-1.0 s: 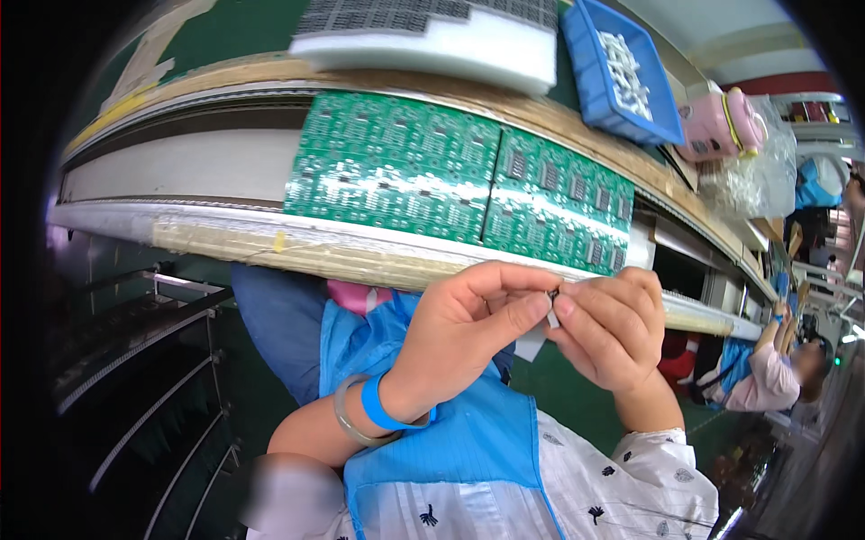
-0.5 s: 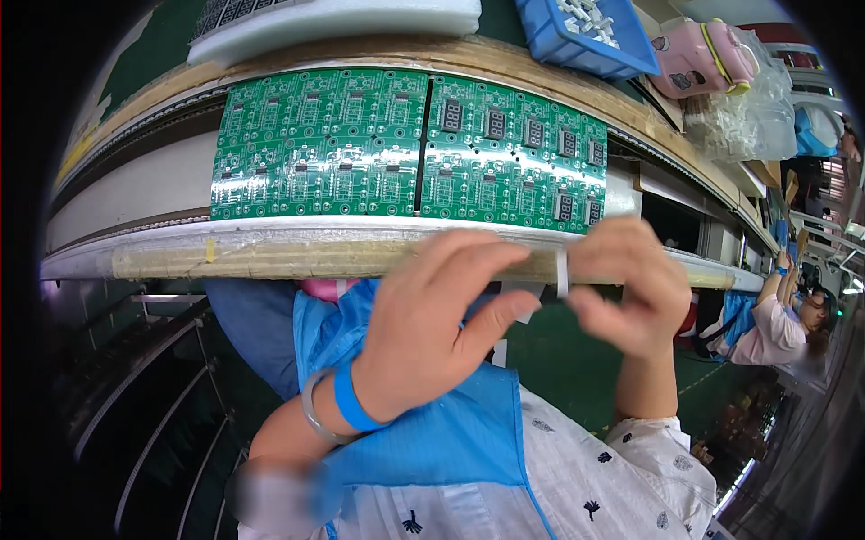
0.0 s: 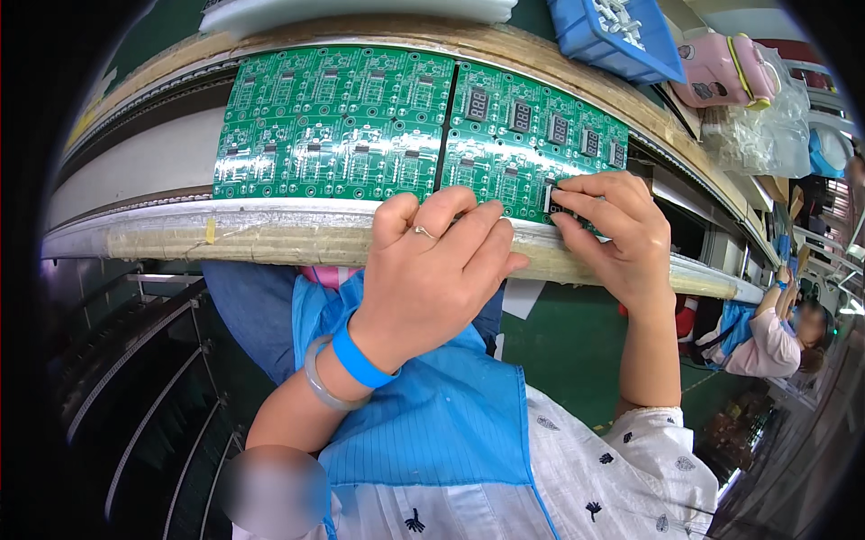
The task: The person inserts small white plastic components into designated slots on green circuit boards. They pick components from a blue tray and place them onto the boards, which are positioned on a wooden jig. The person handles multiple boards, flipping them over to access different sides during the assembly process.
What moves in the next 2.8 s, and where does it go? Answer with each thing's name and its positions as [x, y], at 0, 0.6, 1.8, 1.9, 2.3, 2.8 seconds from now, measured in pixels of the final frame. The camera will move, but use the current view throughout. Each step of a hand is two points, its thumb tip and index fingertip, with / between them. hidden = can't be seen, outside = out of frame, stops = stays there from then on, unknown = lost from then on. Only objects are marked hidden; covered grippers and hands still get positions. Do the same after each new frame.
left hand: [505, 263]/[503, 226] [505, 257]/[503, 229] [511, 254]/[508, 234] [513, 253]/[509, 234] [515, 253]/[508, 233] [525, 249]/[522, 214]
right hand: [562, 218]/[562, 197] [563, 216]/[562, 196] outside outside outside outside

